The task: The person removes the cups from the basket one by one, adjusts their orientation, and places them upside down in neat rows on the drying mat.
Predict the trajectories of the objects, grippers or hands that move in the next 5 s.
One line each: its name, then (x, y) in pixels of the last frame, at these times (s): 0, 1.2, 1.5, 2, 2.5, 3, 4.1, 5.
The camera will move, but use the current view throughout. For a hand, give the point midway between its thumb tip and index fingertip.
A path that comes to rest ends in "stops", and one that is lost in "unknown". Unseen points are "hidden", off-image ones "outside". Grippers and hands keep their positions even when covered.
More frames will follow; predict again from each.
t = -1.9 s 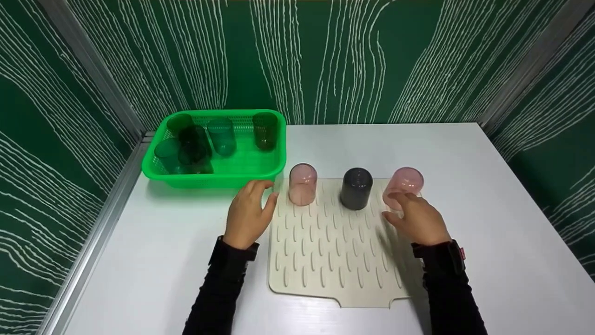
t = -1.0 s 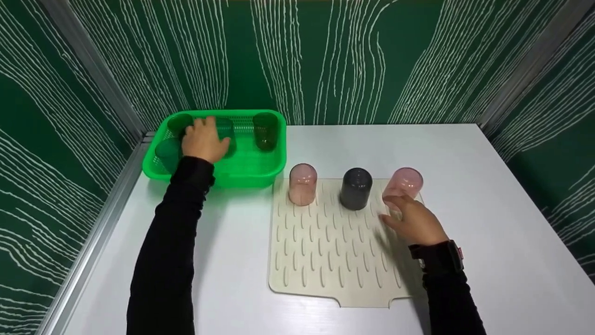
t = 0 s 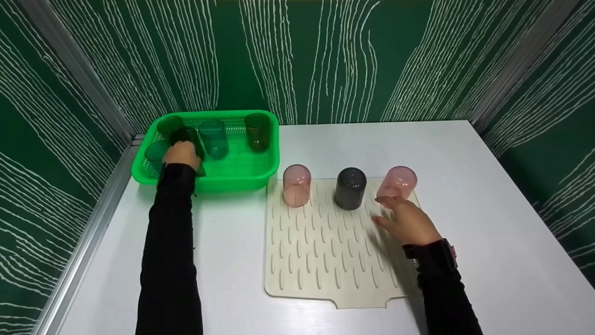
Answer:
amber translucent cup: (191, 151) (199, 124) (230, 124) (293, 172) (318, 196) (324, 204) (340, 216) (342, 212)
left hand: (207, 157) (217, 132) (247, 132) (302, 181) (324, 203) (328, 211) (339, 218) (304, 204)
right hand: (386, 206) (384, 207) (386, 206) (385, 204) (378, 200) (373, 197) (352, 209) (358, 205)

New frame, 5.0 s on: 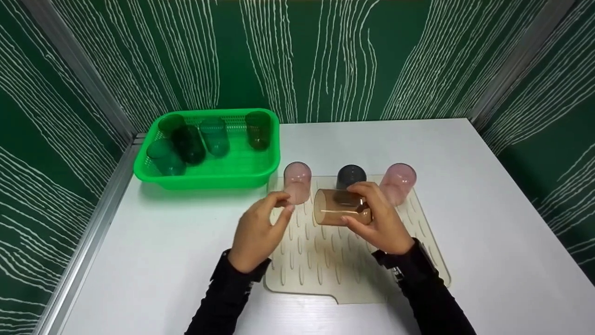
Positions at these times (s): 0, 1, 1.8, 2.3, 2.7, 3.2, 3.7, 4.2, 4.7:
amber translucent cup: (342, 207) (301, 211) stops
left hand: (304, 200) (278, 189) (285, 191) (283, 190) (284, 191) (285, 192) (287, 193) (283, 194) (273, 192)
right hand: (357, 201) (306, 201) (297, 205) (298, 205) (298, 202) (352, 181) (371, 191) (378, 199) (380, 200)

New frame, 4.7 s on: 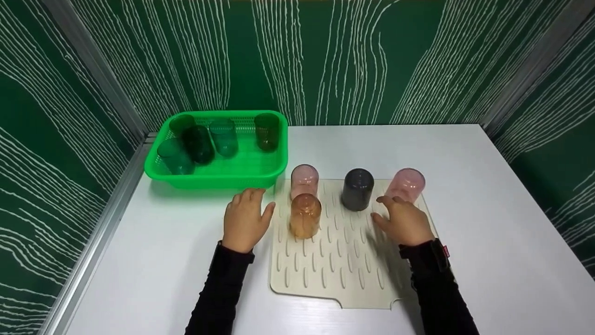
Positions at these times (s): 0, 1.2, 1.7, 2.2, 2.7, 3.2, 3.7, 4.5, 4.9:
teal translucent cup: (176, 157) hidden (175, 153) (174, 150) (181, 130) (246, 134) (306, 182) (318, 205) (330, 211)
left hand: (280, 195) (207, 145) (192, 162) (189, 156) (197, 132) (261, 138) (309, 190) (320, 211) (324, 215)
right hand: (387, 205) (385, 208) (383, 210) (382, 210) (381, 210) (380, 209) (381, 206) (377, 201) (365, 199)

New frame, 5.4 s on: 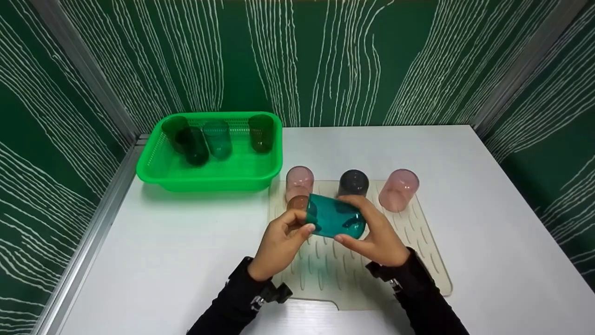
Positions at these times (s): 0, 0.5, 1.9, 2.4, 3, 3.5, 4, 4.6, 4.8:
teal translucent cup: (336, 218) (354, 206) (357, 222) stops
left hand: (324, 223) (315, 218) (271, 198) (272, 198) (274, 196) (275, 155) (277, 122) (277, 134) (278, 134)
right hand: (348, 215) (373, 203) (360, 209) (361, 210) (365, 208) (367, 207) (375, 203) (398, 200) (397, 200)

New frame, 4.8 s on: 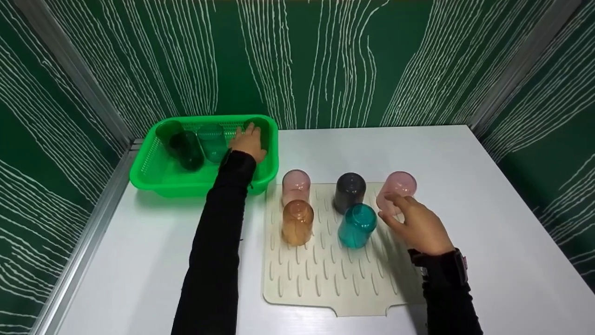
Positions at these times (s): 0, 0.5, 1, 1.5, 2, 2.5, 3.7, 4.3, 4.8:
amber translucent cup: (255, 138) (257, 137) (256, 140) (255, 142) (251, 149) (256, 124) (336, 203) (353, 217) (355, 220)
left hand: (273, 137) (273, 139) (269, 147) (266, 148) (265, 149) (271, 122) (332, 211) (343, 222) (346, 226)
right hand: (395, 202) (398, 202) (398, 201) (399, 202) (400, 201) (398, 201) (394, 194) (371, 208) (372, 211)

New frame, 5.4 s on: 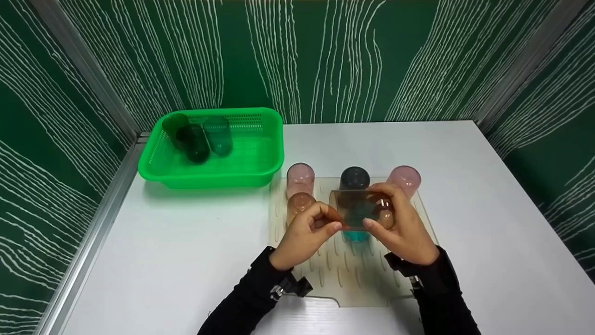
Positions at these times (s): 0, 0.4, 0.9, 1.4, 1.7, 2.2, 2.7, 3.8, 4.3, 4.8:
amber translucent cup: (361, 210) (389, 203) (409, 201) (411, 208) (409, 216) (407, 218) (409, 217) (406, 218) hidden hidden
left hand: (352, 220) (320, 197) (278, 184) (274, 197) stops
right hand: (380, 202) (406, 195) (429, 189) (424, 195) (419, 200) (414, 203) (416, 203) (408, 180) (386, 182) (393, 185)

